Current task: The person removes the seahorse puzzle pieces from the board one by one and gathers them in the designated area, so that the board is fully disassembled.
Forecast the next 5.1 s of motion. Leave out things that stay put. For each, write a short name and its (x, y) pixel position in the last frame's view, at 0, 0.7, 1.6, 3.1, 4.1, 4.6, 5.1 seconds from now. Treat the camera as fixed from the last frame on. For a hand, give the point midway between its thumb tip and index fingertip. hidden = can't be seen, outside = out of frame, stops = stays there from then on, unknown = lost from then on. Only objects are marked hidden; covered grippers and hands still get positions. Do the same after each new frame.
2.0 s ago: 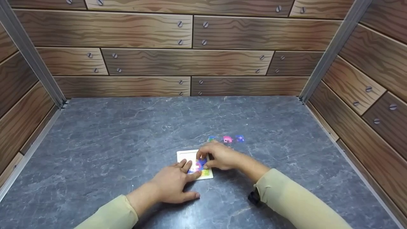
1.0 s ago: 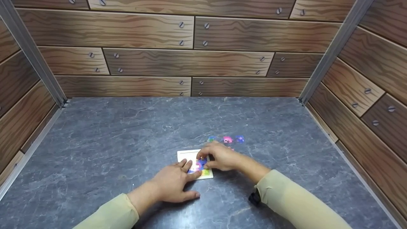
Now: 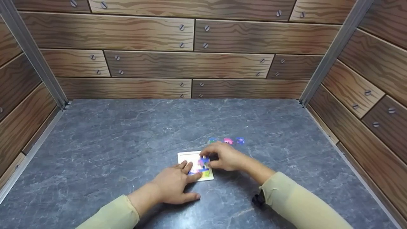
blue puzzle piece with pink tab: (203, 162) (231, 150) (243, 152) stops
left hand: (207, 185) (208, 185) (208, 185) (207, 182) (191, 170) stops
right hand: (210, 162) (236, 151) (249, 154) (249, 151) (207, 165) (197, 170) (196, 172)

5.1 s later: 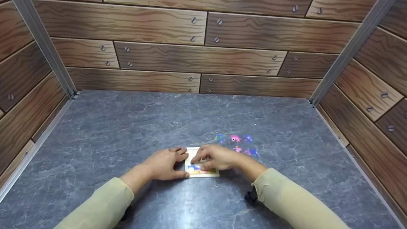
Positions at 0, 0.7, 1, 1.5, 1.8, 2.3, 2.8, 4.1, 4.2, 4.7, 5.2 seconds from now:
right hand: (203, 168) (203, 168) (203, 168) (203, 168) (203, 168) (202, 169) (203, 168) (202, 167) (202, 167) (202, 166) (204, 159)

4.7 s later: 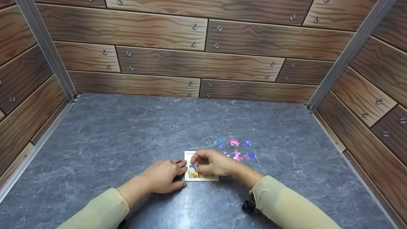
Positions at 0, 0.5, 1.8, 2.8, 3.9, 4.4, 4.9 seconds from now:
yellow and blue corner puzzle piece: (193, 170) (196, 166) (227, 160) (226, 170) (226, 171) stops
right hand: (201, 170) (203, 163) (234, 159) (234, 169) (234, 170) (230, 167) (213, 168)

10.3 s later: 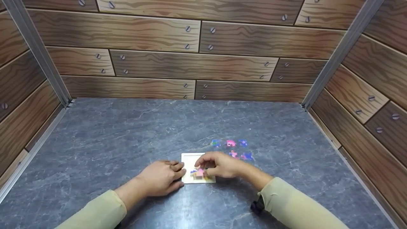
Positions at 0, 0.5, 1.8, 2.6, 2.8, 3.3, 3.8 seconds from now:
pink and orange edge puzzle piece: (200, 172) (209, 165) (238, 169) (239, 171) stops
right hand: (207, 172) (217, 165) (245, 169) (245, 172) (245, 172) (245, 172) (237, 168)

